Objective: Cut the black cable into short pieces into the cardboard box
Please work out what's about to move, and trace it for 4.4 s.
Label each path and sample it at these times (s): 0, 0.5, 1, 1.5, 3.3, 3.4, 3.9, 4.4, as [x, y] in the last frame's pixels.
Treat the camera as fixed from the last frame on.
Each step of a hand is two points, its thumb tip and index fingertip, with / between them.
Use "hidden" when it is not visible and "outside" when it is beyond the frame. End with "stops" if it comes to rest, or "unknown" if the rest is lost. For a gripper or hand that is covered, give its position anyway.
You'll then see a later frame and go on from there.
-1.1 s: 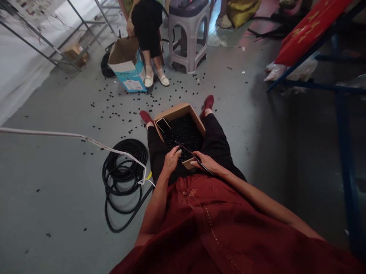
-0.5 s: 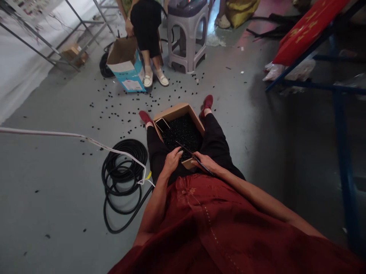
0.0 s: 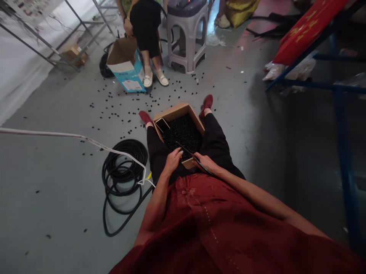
black scissors: [193, 155] [193, 155] [195, 153] [191, 155] [190, 151] [189, 150] [189, 146] [188, 150]
coiled black cable: [125, 174] [125, 175] [122, 176] [120, 177] [114, 171] [113, 169] [121, 159] [121, 158]
left hand: [182, 151]/[183, 148] [180, 152]/[181, 149] [179, 158]/[177, 156] [183, 159]/[178, 164] [166, 150]/[166, 144] [167, 151]/[168, 144] [170, 143]/[174, 148] [171, 145]/[172, 142]
right hand: [194, 162]/[193, 160] [194, 161]/[193, 160] [192, 158]/[194, 160] [190, 159]/[191, 162] [186, 155]/[187, 155] [186, 155]/[187, 155] [187, 150]/[187, 152] [188, 157]/[185, 151]

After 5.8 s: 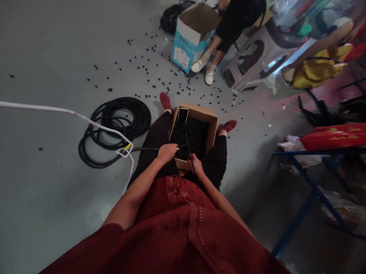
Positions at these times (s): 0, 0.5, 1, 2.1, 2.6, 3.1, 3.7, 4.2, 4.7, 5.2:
black scissors: [190, 153] [192, 155] [194, 157] [192, 156] [192, 157] [192, 157] [191, 157] [194, 157] [197, 158] [202, 160]

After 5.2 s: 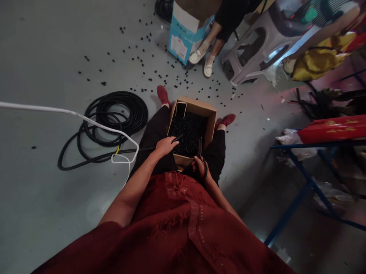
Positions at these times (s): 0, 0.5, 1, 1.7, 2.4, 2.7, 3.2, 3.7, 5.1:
coiled black cable: [114, 125] [114, 125] [115, 124] [110, 125] [103, 123] [103, 125] [105, 129] [117, 130] [119, 129]
left hand: [177, 142]/[177, 140] [171, 129]/[172, 127] [173, 111]/[175, 106] [185, 136]/[184, 131] [189, 138]/[190, 141] [189, 144]/[192, 144] [193, 153]/[195, 152] [191, 149]/[191, 143] [189, 152]/[190, 151]
right hand: [195, 157]/[195, 159] [194, 157]/[194, 158] [193, 158]/[193, 159] [195, 157]/[192, 159] [191, 158]/[193, 151] [195, 161]/[195, 153] [196, 166]/[197, 157] [196, 169]/[198, 158] [193, 168]/[194, 161]

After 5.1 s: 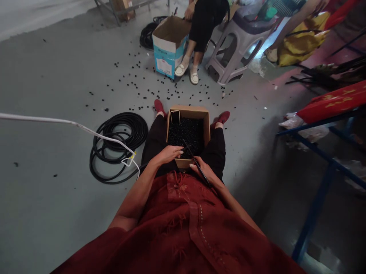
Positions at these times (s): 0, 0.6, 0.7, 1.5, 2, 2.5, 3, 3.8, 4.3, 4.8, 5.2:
coiled black cable: [120, 142] [119, 144] [120, 143] [120, 144] [118, 144] [119, 144] [126, 144] [129, 145] [127, 143] [122, 146] [119, 147]
left hand: [182, 152]/[185, 151] [184, 152]/[186, 152] [185, 150]/[185, 154] [184, 148]/[179, 150] [180, 144]/[179, 149] [180, 148]/[181, 142] [183, 149]/[184, 145] [188, 151]/[186, 153] [190, 147]/[186, 150] [186, 147]/[181, 149] [180, 151]/[181, 150]
right hand: [191, 166]/[191, 160] [191, 163]/[191, 163] [191, 162]/[191, 162] [189, 159]/[189, 160] [192, 156]/[191, 160] [187, 164]/[188, 158] [188, 164]/[190, 156] [191, 164]/[190, 158] [191, 160]/[190, 159] [188, 158]/[189, 160] [193, 154]/[194, 157]

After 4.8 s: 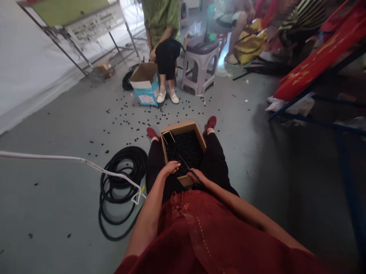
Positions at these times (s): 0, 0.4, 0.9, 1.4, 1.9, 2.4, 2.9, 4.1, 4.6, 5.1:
black scissors: [189, 169] [194, 167] [192, 166] [189, 165] [195, 150] [191, 166] [197, 151] hidden [196, 118] [193, 118]
coiled black cable: [123, 183] [120, 185] [116, 187] [110, 185] [111, 172] [122, 153] [130, 141] [137, 129] [142, 125] [137, 125]
brown cardboard box: [184, 151] [184, 151] [184, 151] [184, 151] [184, 151] [184, 151] [182, 146] hidden [181, 134] [180, 131]
left hand: [182, 163]/[179, 167] [177, 169]/[179, 168] [176, 170]/[176, 164] [169, 166]/[170, 160] [154, 134]/[154, 130] [159, 113]/[159, 110] [167, 113]/[167, 110] [181, 121]/[182, 121] [181, 123]/[182, 123] [171, 111]/[173, 111]
right hand: [187, 173]/[189, 175] [190, 168]/[192, 171] [187, 169]/[190, 172] [186, 168]/[188, 173] [190, 155]/[193, 157] [187, 167]/[189, 167] [194, 154]/[197, 152] unknown

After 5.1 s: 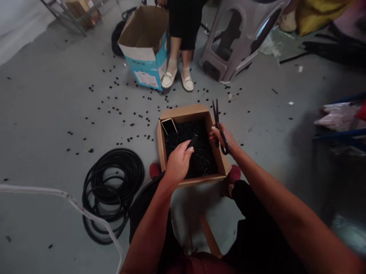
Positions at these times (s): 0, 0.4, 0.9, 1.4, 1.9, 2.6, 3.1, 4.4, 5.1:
black scissors: [223, 144] [228, 168] [222, 164] [217, 162] [214, 162] [210, 162] [216, 160] [245, 143] [213, 157]
coiled black cable: [114, 190] [117, 197] [131, 193] [135, 191] [136, 189] [136, 190] [136, 192] [142, 197] [135, 198]
left hand: [191, 148]/[194, 142] [196, 149]/[196, 141] [202, 153]/[203, 147] [203, 153]/[204, 150] [201, 152]/[203, 152] [199, 153]/[199, 155] [199, 153]/[198, 145] [215, 168]/[215, 158] [191, 147]/[193, 136]

